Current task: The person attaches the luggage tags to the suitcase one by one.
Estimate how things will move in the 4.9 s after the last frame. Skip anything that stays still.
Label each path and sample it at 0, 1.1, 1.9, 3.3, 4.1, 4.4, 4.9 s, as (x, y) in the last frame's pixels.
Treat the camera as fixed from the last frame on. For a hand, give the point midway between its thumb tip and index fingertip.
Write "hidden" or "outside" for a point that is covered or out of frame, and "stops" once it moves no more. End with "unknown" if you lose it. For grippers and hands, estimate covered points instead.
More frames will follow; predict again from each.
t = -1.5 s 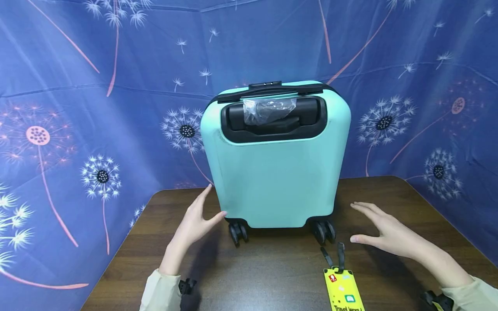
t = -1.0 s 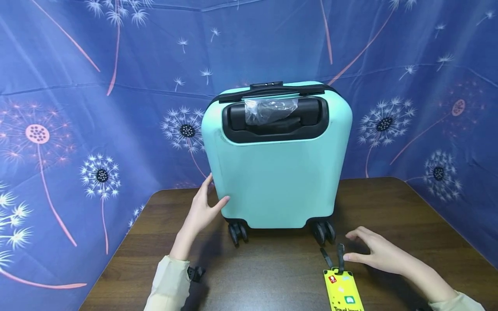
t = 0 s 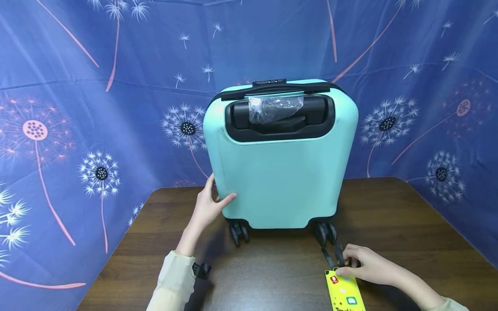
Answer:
yellow luggage tag with black strap: (345, 294) (346, 292) (347, 288) (358, 262) (358, 235) (359, 225) (360, 209)
right hand: (347, 274) (351, 274) (348, 268) (366, 242) (372, 215) (374, 205) (376, 184)

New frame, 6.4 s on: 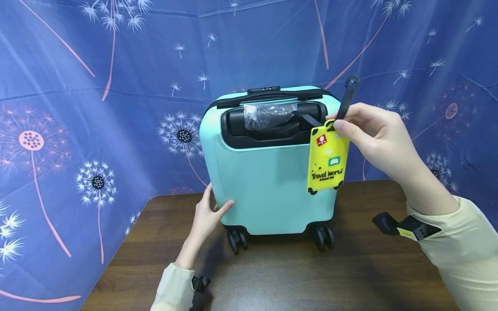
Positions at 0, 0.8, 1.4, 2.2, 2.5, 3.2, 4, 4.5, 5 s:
yellow luggage tag with black strap: (328, 156) (307, 133) (303, 126) (301, 125) (306, 123) (302, 118) (297, 113) stops
right hand: (339, 124) (313, 99) (307, 93) (299, 94) (298, 94) (290, 89) (285, 88) stops

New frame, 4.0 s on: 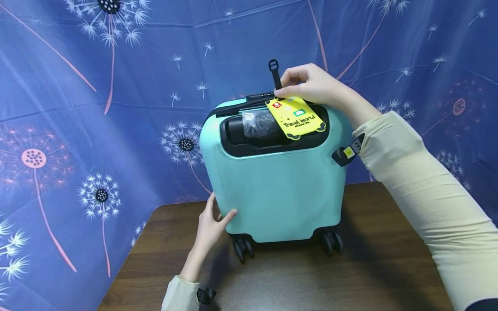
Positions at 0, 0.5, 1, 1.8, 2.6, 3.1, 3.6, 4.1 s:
left hand: (231, 199) (231, 200) (221, 195) (196, 159) (189, 123) (209, 98) (233, 90) (256, 84)

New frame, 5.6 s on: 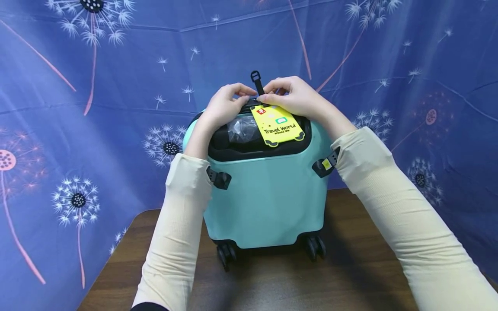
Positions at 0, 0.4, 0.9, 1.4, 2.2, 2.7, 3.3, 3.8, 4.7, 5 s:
left hand: (257, 93) (253, 91) (253, 88) (249, 84) (257, 88) (255, 90) (254, 88) (253, 91) (258, 91) (260, 92)
right hand: (265, 96) (265, 97) (267, 95) (268, 95) (267, 92) (268, 89) (269, 86) (265, 81) stops

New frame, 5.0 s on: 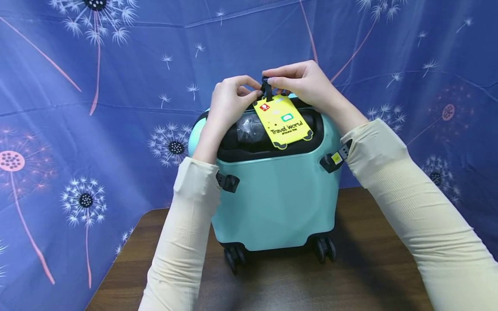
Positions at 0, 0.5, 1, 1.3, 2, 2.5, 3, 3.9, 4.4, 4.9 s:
right hand: (271, 76) (271, 79) (271, 82) (270, 86) (269, 84) (270, 81) (270, 79) (270, 79) (268, 85) (271, 83)

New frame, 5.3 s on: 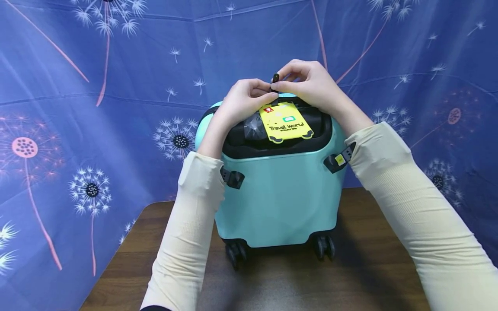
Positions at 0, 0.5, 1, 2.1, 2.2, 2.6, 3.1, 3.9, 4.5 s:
right hand: (278, 83) (281, 80) (283, 73) (280, 83) (279, 84) stops

